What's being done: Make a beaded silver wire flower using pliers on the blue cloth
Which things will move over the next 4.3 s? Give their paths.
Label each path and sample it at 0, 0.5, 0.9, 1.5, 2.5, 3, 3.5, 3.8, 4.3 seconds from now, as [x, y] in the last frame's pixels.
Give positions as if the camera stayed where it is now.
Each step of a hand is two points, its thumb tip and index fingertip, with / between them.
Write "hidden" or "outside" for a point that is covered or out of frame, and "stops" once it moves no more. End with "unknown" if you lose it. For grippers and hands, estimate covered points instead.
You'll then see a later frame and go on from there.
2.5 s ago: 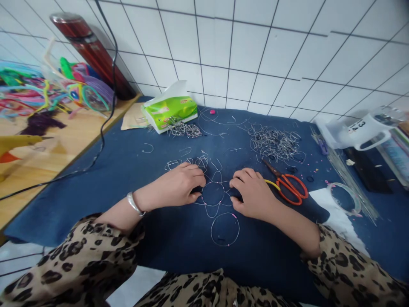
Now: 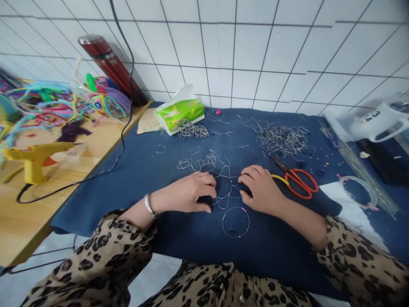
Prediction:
beaded silver wire flower: [223, 187] [223, 184] [223, 184] [225, 187] [226, 182] [227, 182] [232, 179] stops
left hand: [213, 211]/[215, 200] [205, 190]/[208, 194] [209, 176]/[216, 176] [210, 180]/[213, 183] [215, 181]/[220, 181] [216, 182]/[220, 182] [217, 185]/[220, 186] stops
right hand: [244, 191]/[241, 183] [244, 191]/[240, 184] [244, 191]/[239, 183] [240, 192]/[234, 184] [227, 198]/[222, 195] [226, 199]/[222, 194] [230, 192]/[228, 194] [233, 191]/[225, 185] [229, 193]/[226, 187]

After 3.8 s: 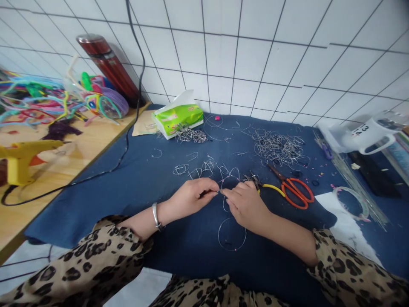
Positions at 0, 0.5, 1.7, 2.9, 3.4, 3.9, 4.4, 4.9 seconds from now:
beaded silver wire flower: [229, 187] [229, 187] [230, 188] [227, 195] [226, 193] [221, 198] [223, 199] [224, 199]
yellow-handled pliers: [263, 186] [263, 186] [263, 186] [262, 183] [271, 178] [238, 188] [235, 189] [234, 192]
left hand: [214, 193]/[218, 193] [216, 195]/[219, 194] [213, 193]/[218, 190] [210, 195]/[213, 195] [210, 191]/[214, 192] [203, 186]/[212, 188] [207, 188]/[213, 191] [207, 189]/[214, 193]
right hand: [230, 201]/[222, 194] [226, 203]/[224, 196] [245, 193]/[245, 185] [259, 188]/[264, 184] [271, 181]/[275, 176] [242, 190]/[240, 184] [240, 191]/[240, 186] [245, 190]/[240, 187]

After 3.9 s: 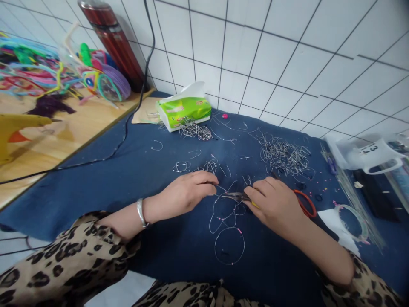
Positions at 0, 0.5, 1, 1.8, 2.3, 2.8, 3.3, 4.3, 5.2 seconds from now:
yellow-handled pliers: [244, 198] [240, 198] [239, 201] [240, 199] [237, 201] [235, 202] stops
left hand: [206, 190]/[215, 194] [211, 194]/[216, 197] [210, 195]/[217, 199] [213, 197]/[219, 198] [215, 199]/[219, 199] [214, 198]/[219, 200] [214, 197]/[219, 201] [216, 199]/[219, 200] [217, 201]/[218, 202]
right hand: [248, 200]/[246, 193] [246, 201]/[245, 195] [251, 200]/[244, 195] [249, 200]/[246, 195] [247, 202]/[244, 197] [248, 202]/[243, 199] [246, 203]/[242, 199] [247, 203]/[244, 201] [247, 204]/[244, 204]

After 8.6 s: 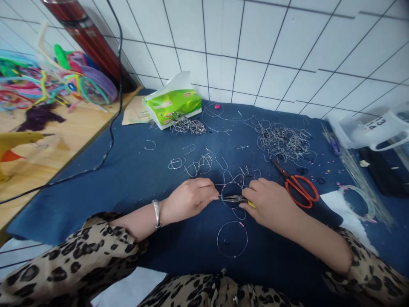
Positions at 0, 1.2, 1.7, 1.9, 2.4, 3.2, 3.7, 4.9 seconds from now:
beaded silver wire flower: [233, 195] [232, 195] [232, 195] [232, 194] [240, 193] [241, 192] [239, 185] [237, 187]
yellow-handled pliers: [242, 200] [244, 199] [241, 202] [240, 202] [244, 201] [243, 200] [243, 197] [245, 191]
left hand: [216, 197]/[220, 197] [214, 195]/[219, 198] [215, 195]/[219, 196] [217, 197]/[220, 195] [227, 194]/[228, 194] [228, 193]/[225, 190] [226, 188]/[220, 185] [227, 189]/[224, 177]
right hand: [244, 203]/[248, 200] [245, 203]/[248, 199] [243, 207]/[247, 203] [242, 206]/[247, 203] [247, 205]/[252, 202] [246, 203]/[250, 201] [251, 199]/[249, 192] [248, 195]/[252, 192]

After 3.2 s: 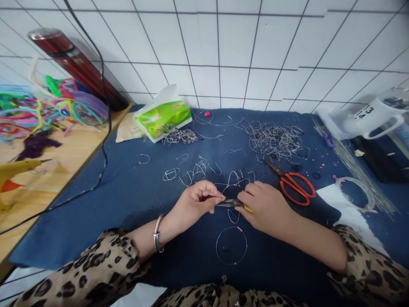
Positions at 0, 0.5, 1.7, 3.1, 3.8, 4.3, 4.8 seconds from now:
beaded silver wire flower: [233, 196] [230, 190] [228, 193] [227, 197] [224, 201] [225, 201] [217, 201]
yellow-handled pliers: [236, 204] [236, 201] [237, 195] [237, 194] [235, 196] [235, 194] [239, 190]
left hand: [221, 199]/[217, 196] [217, 194]/[212, 192] [218, 195]/[215, 183] [217, 195]/[219, 192] [216, 197]/[218, 199] [216, 196]/[217, 198] [212, 192]/[213, 195]
right hand: [240, 207]/[244, 204] [244, 202]/[242, 195] [241, 199]/[245, 195] [246, 194]/[246, 192] [245, 196]/[244, 192] [244, 195]/[244, 190] [242, 192]/[245, 185]

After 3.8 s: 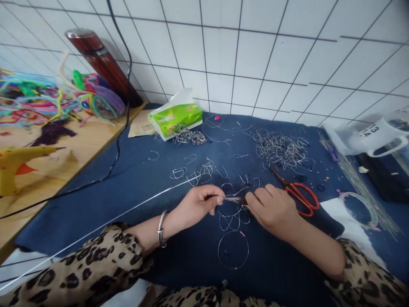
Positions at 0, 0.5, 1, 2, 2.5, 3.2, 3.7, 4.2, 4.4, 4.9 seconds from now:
beaded silver wire flower: [231, 204] [232, 204] [225, 204] [224, 209] [224, 210] [222, 212] [223, 212] [225, 199] [223, 192] [223, 191]
yellow-handled pliers: [242, 200] [242, 198] [246, 195] [260, 199] stops
long straight silver wire: [115, 221] [115, 221] [115, 221] [115, 221] [143, 199] [164, 206] [169, 209] [177, 200] [177, 193] [176, 196]
left hand: [223, 199]/[225, 201] [224, 198]/[225, 201] [221, 194]/[221, 197] [217, 194]/[222, 201] [222, 199]/[222, 205] [220, 200]/[221, 206] [219, 201]/[221, 206] [215, 192]/[217, 197] [211, 188]/[214, 192] [211, 189]/[217, 191]
right hand: [251, 202]/[250, 197] [251, 200]/[251, 196] [249, 198]/[251, 190] [210, 170]/[209, 157] [205, 164]/[201, 169] [208, 165]/[203, 167] [217, 156]/[212, 159] [235, 143]/[231, 145] [237, 143]/[234, 145] [226, 152]/[219, 155]

